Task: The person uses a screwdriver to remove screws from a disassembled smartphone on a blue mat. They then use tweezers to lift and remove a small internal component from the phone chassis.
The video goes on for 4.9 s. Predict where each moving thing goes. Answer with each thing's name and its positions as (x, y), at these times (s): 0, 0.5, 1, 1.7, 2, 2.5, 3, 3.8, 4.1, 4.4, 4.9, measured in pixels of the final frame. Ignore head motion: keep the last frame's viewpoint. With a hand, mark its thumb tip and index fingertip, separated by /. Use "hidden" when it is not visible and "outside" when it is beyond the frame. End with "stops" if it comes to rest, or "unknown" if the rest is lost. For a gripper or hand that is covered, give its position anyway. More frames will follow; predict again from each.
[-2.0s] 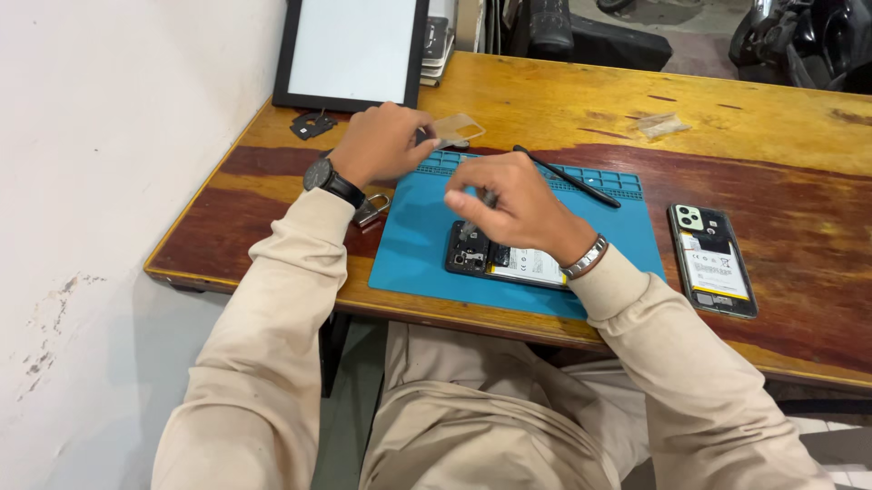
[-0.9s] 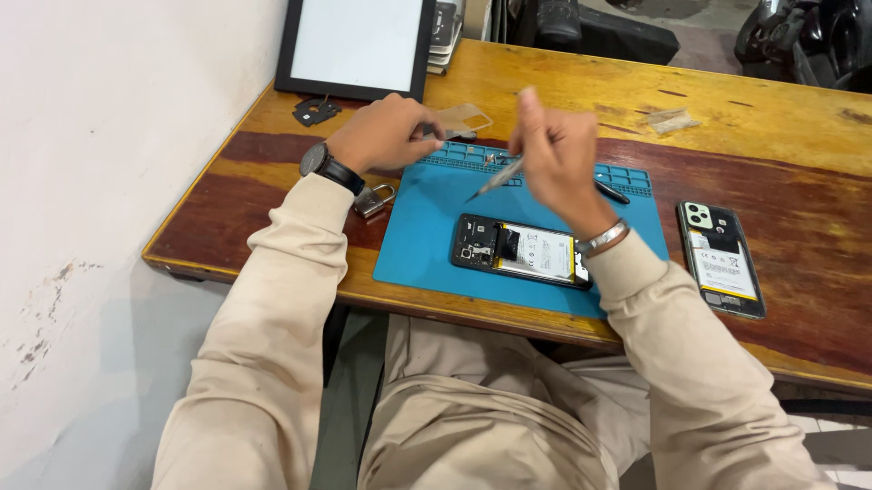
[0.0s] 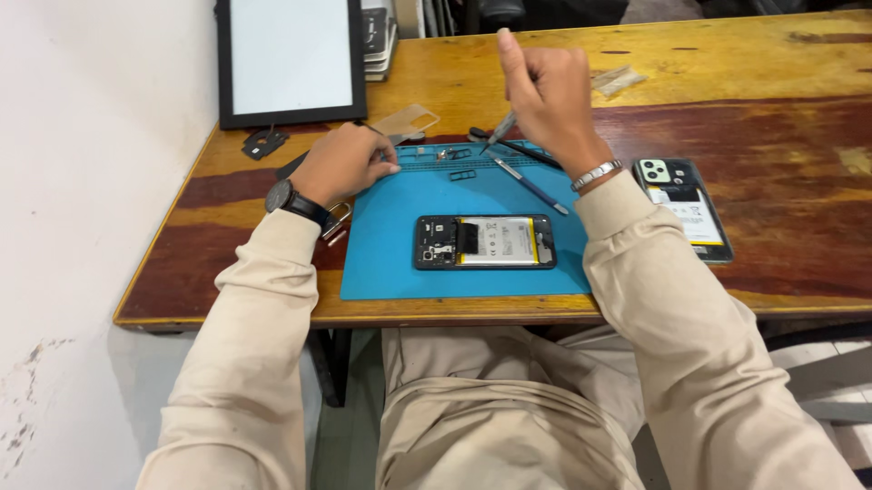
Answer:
grey precision screwdriver: (510, 121) (541, 103) (571, 117) (560, 121) (550, 122) (545, 99) (544, 102) (552, 107) (549, 130) (551, 149) (550, 161)
left hand: (394, 172)/(387, 166) (388, 164)/(382, 162) (395, 172)/(398, 163) (424, 121)/(418, 133) (477, 94)/(482, 115) (477, 111)/(483, 127) (477, 112)/(479, 132) (502, 138)/(500, 152) (521, 167)/(520, 177) (528, 233)/(534, 202) (517, 273)/(540, 205)
right hand: (502, 37)/(514, 97) (542, 16)/(541, 74) (566, 33)/(573, 94) (554, 44)/(556, 94) (562, 51)/(541, 95) (599, 46)/(556, 68) (592, 46)/(554, 71) (581, 33)/(551, 78) (540, 39)/(538, 91) (511, 73)/(532, 112) (498, 89)/(526, 123)

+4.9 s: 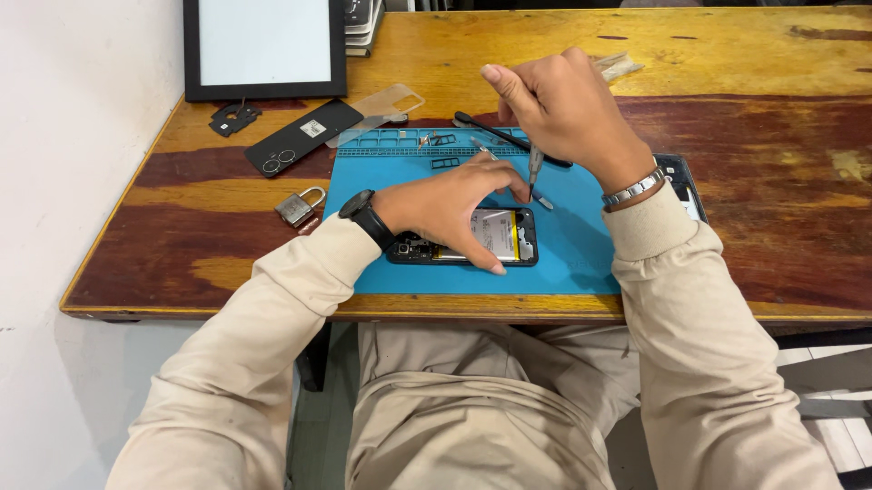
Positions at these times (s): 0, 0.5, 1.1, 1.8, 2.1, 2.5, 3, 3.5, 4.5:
grey precision screwdriver: (537, 155) (529, 150) (519, 145) (513, 148) (512, 149) (514, 148) (511, 146) stops
opened black smartphone with exposed battery: (462, 237) (459, 223) (458, 221) (458, 220) (459, 218) (450, 213) stops
left hand: (497, 272)/(525, 202) (495, 249)/(514, 193) (498, 242)/(499, 185) (502, 238)/(494, 188) (500, 235)/(493, 188) (467, 157)/(484, 154) (422, 119)/(430, 113) (416, 112)/(424, 114) (431, 107)/(424, 124)
right hand: (485, 74)/(514, 112) (487, 69)/(509, 98) (483, 70)/(497, 98) (472, 80)/(485, 98) (475, 75)/(489, 115) (472, 84)/(508, 110) (465, 84)/(486, 124) (483, 134)/(490, 117) (496, 152)/(476, 129)

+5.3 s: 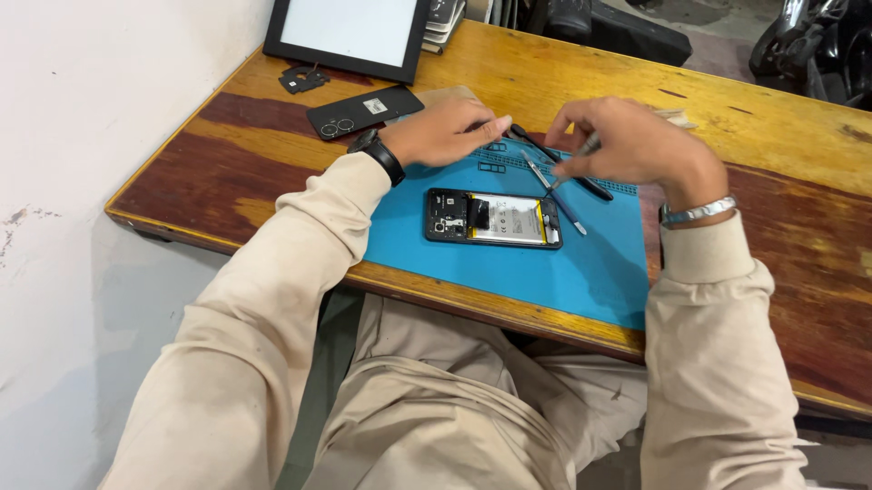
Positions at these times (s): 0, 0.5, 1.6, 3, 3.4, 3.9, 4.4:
grey precision screwdriver: (578, 155) (571, 162) (559, 167) (555, 173) stops
left hand: (507, 125)/(492, 142) (506, 125)/(492, 141) (437, 101)/(429, 95) (432, 123)/(426, 118) (422, 120)/(418, 113) (415, 147)/(424, 137) (421, 150)/(432, 132)
right hand: (558, 173)/(551, 142) (527, 135)/(547, 127) (524, 108)/(556, 124) (511, 131)/(562, 140) (516, 108)/(545, 133) (522, 106)/(559, 120) (518, 104)/(558, 121)

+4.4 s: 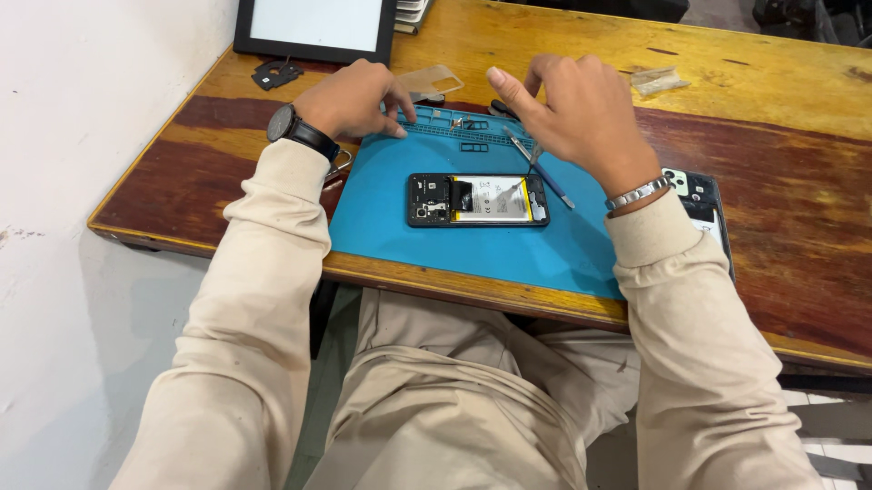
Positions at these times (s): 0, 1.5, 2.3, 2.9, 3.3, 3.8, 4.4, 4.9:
grey precision screwdriver: (537, 150) (533, 151) (538, 151) (537, 148) (543, 148) (539, 148) (528, 97) (521, 103)
left hand: (402, 138)/(412, 119) (404, 128)/(404, 125) (407, 118)/(413, 108) (414, 133)/(407, 126) (432, 99)/(426, 97) (484, 97)/(475, 122) (483, 95)/(476, 118) (487, 95)/(476, 125)
right hand: (492, 80)/(537, 95) (488, 76)/(537, 113) (495, 75)/(546, 119) (497, 69)/(529, 102) (501, 73)/(554, 124) (491, 86)/(539, 114) (520, 42)/(528, 73) (512, 46)/(520, 80)

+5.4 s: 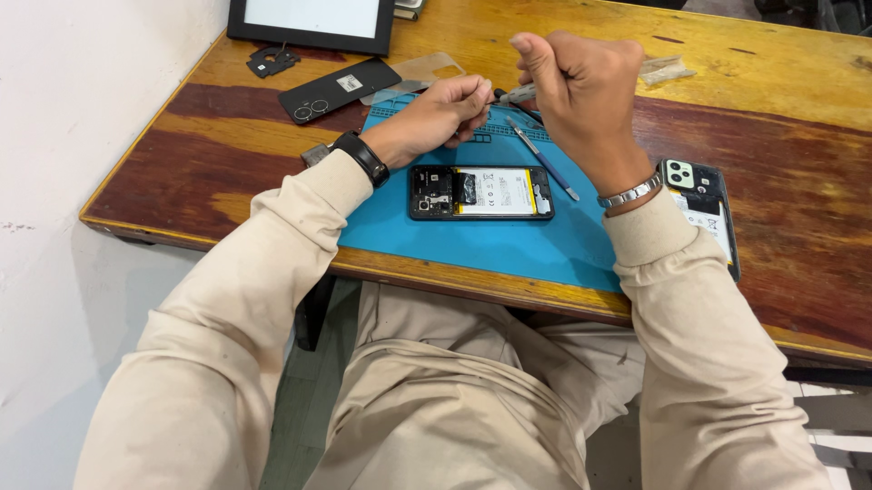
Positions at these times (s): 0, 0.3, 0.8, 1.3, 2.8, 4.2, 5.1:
grey precision screwdriver: (526, 94) (526, 95) (523, 96) (527, 103) (556, 137) (566, 163) (562, 166)
left hand: (490, 86)/(478, 116) (491, 88)/(480, 116) (490, 84)/(479, 120) (503, 109)/(498, 125) (522, 222)/(540, 172) (530, 265)/(548, 211) (530, 264)/(545, 215)
right hand: (517, 33)/(525, 69) (517, 36)/(524, 68) (512, 38)/(533, 74) (519, 39)/(526, 72) (520, 63)/(564, 102) (508, 96)/(544, 130) (506, 104)/(539, 130)

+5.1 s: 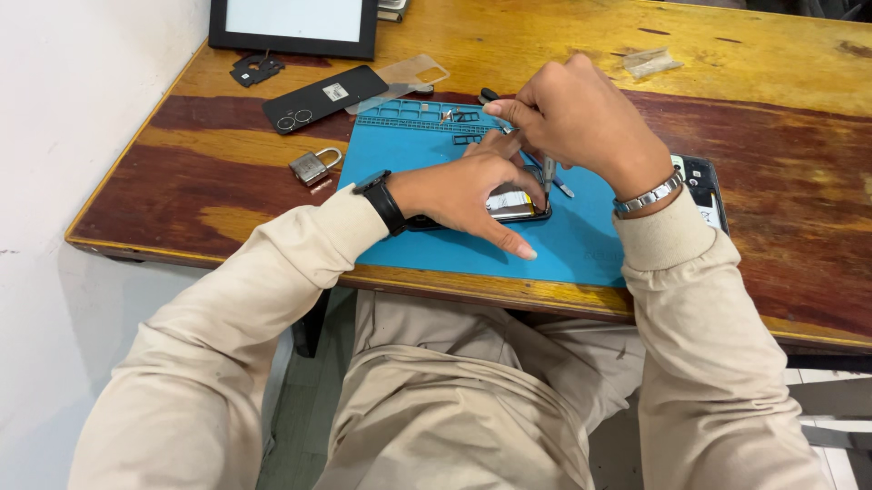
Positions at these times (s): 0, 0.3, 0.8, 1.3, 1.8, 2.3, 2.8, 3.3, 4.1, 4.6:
grey precision screwdriver: (549, 163) (551, 164) (558, 164) (566, 166) (561, 171) (549, 186) (564, 150) (506, 156) stops
opened black smartphone with exposed battery: (478, 201) (479, 202) (475, 200) (477, 205) (477, 205) (477, 205) (475, 208) (418, 177) stops
left hand: (521, 263)/(535, 213) (522, 261)/(536, 213) (488, 245)/(514, 167) (500, 154)/(503, 142) (410, 65)/(405, 81) (410, 123)/(406, 96) (484, 242)/(515, 173) (432, 206)/(453, 147) stops
right hand: (489, 104)/(524, 128) (491, 105)/(529, 137) (504, 139)/(525, 140) (511, 132)/(550, 143) (499, 131)/(513, 140) (495, 180)/(505, 170) (534, 130)/(546, 115) (478, 128)/(487, 121) stops

